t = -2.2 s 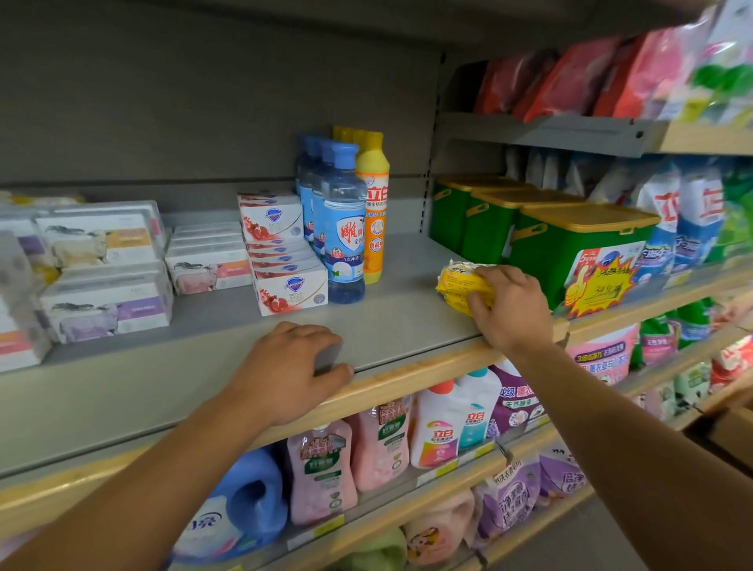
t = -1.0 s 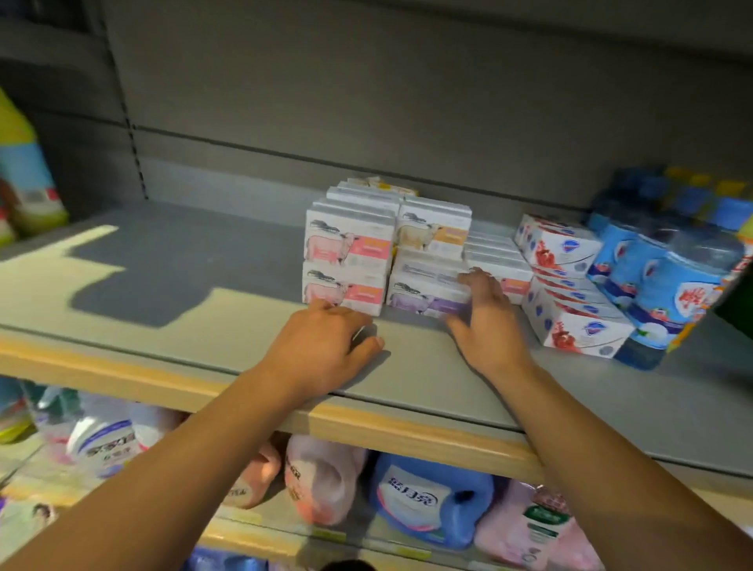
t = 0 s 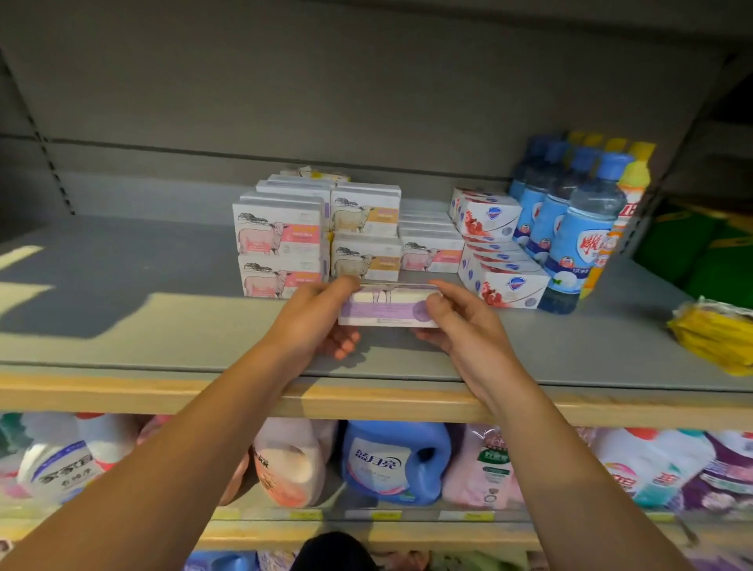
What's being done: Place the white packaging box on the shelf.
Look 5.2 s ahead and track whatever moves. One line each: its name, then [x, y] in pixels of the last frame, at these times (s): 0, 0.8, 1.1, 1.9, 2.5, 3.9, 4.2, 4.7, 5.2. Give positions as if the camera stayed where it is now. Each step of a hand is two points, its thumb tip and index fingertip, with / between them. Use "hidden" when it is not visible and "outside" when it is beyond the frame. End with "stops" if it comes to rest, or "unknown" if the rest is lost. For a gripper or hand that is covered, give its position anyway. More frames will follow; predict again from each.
white soap box with purple label: [388, 305] [390, 317] [403, 314] [437, 271] [437, 262] hidden [437, 259] stops
white soap box with orange label: [366, 261] [366, 261] [366, 261] [366, 261] [366, 261] [378, 278] [396, 299] [394, 307] [411, 308]
left hand: [357, 283]/[364, 308] [379, 317]/[368, 265] [389, 317]/[387, 278] [431, 259]/[426, 240] [428, 258]/[426, 228] [350, 285]/[340, 253] [376, 289]/[381, 288] [366, 270]/[384, 300] [381, 307]/[383, 270]
right hand: [420, 299]/[425, 283] [412, 326]/[422, 282] [452, 307]/[457, 274] [487, 285]/[492, 255] [484, 281]/[490, 257] [399, 269]/[399, 234] [424, 304]/[430, 266] [426, 314]/[429, 293] [429, 325]/[444, 282]

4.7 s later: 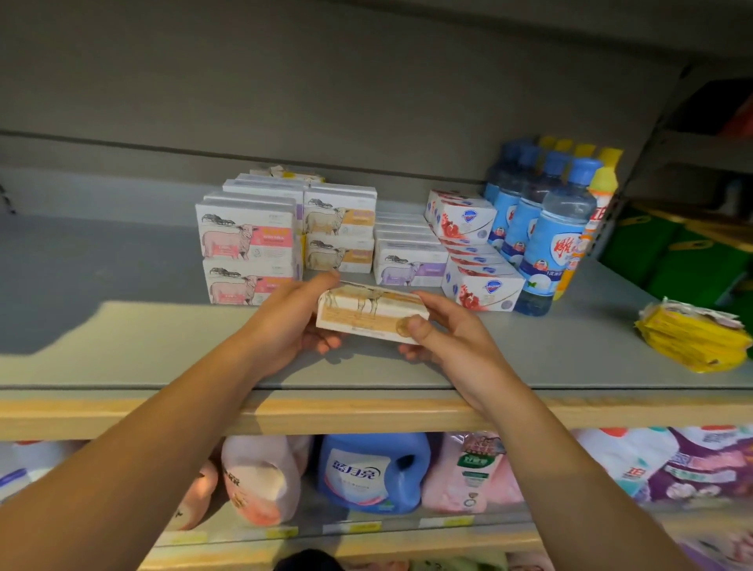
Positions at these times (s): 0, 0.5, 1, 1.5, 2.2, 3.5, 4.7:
white soap box with orange label: [372, 313] [388, 314] [384, 324] [411, 306] [423, 274] [410, 272] [410, 272]
white soap box with orange label: [340, 215] [340, 215] [340, 215] [340, 215] [340, 215] [337, 213] [385, 324]
left hand: [342, 275]/[361, 306] [358, 313]/[359, 274] [366, 326]/[367, 287] [394, 307]/[398, 272] [410, 273]/[409, 243] [310, 335]/[294, 343] [362, 313]/[360, 303]
right hand: [404, 320]/[408, 298] [408, 331]/[423, 286] [406, 330]/[417, 287] [467, 351]/[472, 330] [469, 351]/[471, 330] [353, 231]/[361, 186] [403, 337]/[412, 288]

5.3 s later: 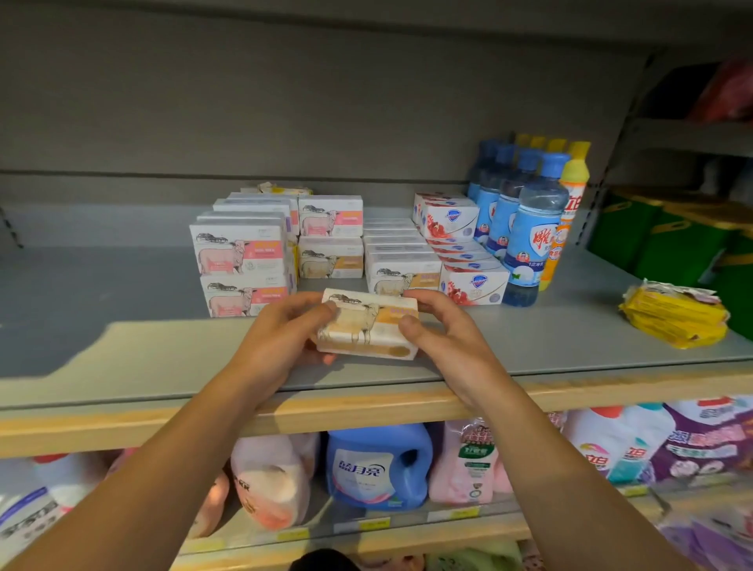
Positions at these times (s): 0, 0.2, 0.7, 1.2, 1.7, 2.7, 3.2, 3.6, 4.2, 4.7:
white soap box with orange label: [368, 324] [375, 328] [368, 321] [401, 292] [399, 289] [394, 281] stops
white soap box with orange label: [331, 258] [331, 258] [331, 258] [331, 258] [331, 258] [331, 258] [327, 264] [330, 233] [355, 323] [368, 319]
left hand: [340, 307]/[345, 313] [343, 327]/[340, 288] [350, 338]/[351, 293] [369, 355]/[351, 353] [367, 356]/[357, 348] [296, 341]/[283, 342] [297, 343]/[292, 340] [301, 342]/[300, 328] [325, 303]/[333, 311] [327, 319]/[335, 295]
right hand: [396, 322]/[398, 294] [390, 337]/[395, 298] [376, 342]/[384, 288] [412, 299]/[405, 261] [411, 296]/[406, 259] [329, 254]/[332, 228] [331, 262]/[326, 235] [334, 227]/[335, 205] [380, 350]/[386, 291] [395, 320]/[400, 286]

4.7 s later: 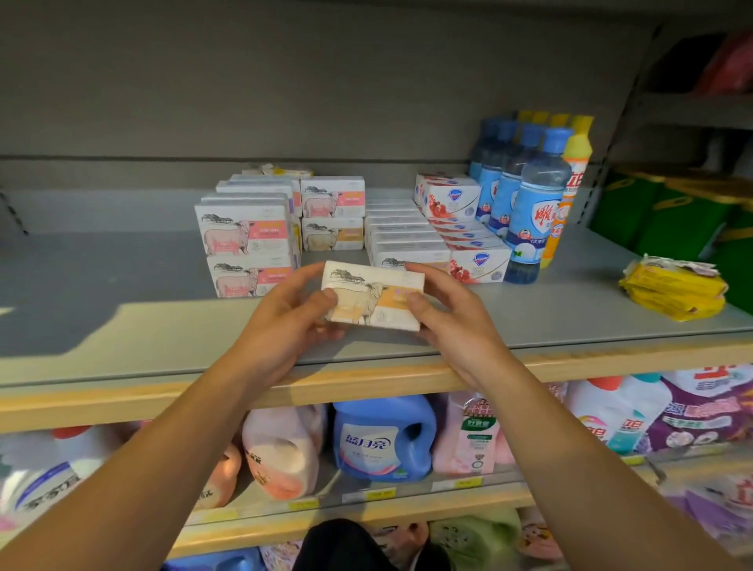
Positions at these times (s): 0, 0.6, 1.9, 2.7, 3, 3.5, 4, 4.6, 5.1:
white soap box with orange label: [373, 295] [369, 299] [395, 207] stops
white soap box with pink label: [333, 198] [333, 198] [333, 198] [329, 196] [335, 151] [373, 280] [363, 292] [374, 288] [373, 292]
left hand: [333, 296]/[340, 272] [351, 305]/[353, 271] [357, 309]/[358, 291] [352, 303]/[343, 304] [354, 308]/[346, 305] [356, 288]/[353, 264] [335, 273]/[342, 283] [348, 293]/[346, 264] [355, 303]/[359, 262]
right hand: [400, 295]/[404, 262] [375, 314]/[375, 264] [403, 205]/[393, 182] [332, 196]/[332, 187] [337, 152]/[337, 135] [380, 273]/[367, 260] [376, 316]/[394, 263] [397, 290]/[405, 251] [378, 305]/[387, 257]

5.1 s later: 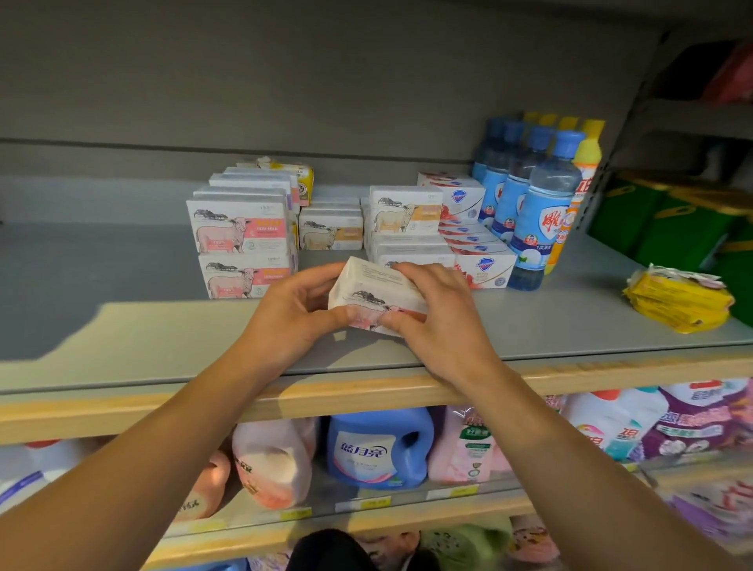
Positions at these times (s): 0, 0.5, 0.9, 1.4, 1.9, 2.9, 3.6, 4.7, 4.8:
white soap box with orange label: [405, 212] [405, 212] [405, 212] [381, 185] [378, 184] hidden hidden hidden hidden
white soap box with pink label: [378, 299] [417, 202] [407, 221] [408, 216] [405, 211] [399, 203] stops
white soap box with orange label: [331, 231] [331, 231] [331, 231] [331, 231] [331, 231] hidden [330, 234] [381, 304] [381, 308]
left hand: [360, 311]/[364, 267] [367, 325]/[352, 316] [362, 325]/[355, 314] [366, 324]/[359, 307] [366, 325]/[358, 308] [239, 299]/[240, 308] [249, 308]/[242, 317] [349, 304]/[352, 279] [347, 314]/[342, 270]
right hand: [382, 312]/[393, 261] [423, 208]/[421, 168] [408, 221]/[410, 183] [397, 230]/[387, 200] [389, 224]/[381, 194] [312, 242]/[312, 214] [324, 207]/[338, 211] [409, 298]/[412, 270] [401, 313]/[412, 274]

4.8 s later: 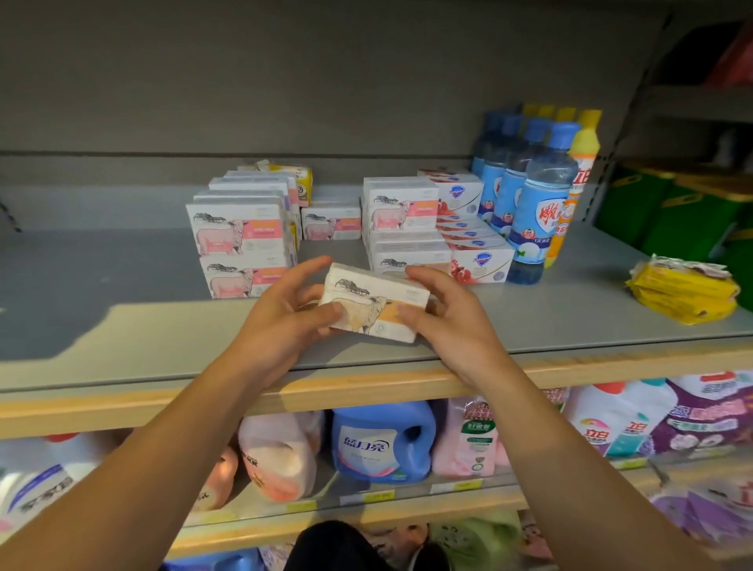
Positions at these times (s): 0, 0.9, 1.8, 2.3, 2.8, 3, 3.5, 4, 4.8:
white soap box with orange label: [374, 304] [407, 202] [402, 214] [403, 208] [409, 208] stops
white soap box with pink label: [331, 224] [331, 224] [331, 224] [331, 224] [331, 224] [331, 224] [335, 236] [340, 250] [352, 311]
left hand: [340, 310]/[336, 267] [354, 310]/[348, 288] [350, 313]/[343, 306] [350, 314]/[345, 303] [294, 319]/[295, 309] [225, 305]/[221, 315] [217, 294]/[234, 301] [218, 293]/[233, 306] [316, 297]/[317, 274]
right hand: [394, 308]/[404, 269] [415, 211]/[405, 167] [397, 223]/[392, 177] [397, 220]/[393, 175] [315, 220]/[320, 191] [300, 235]/[311, 206] [311, 226]/[325, 203] [317, 239]/[324, 217] [355, 292]/[351, 272]

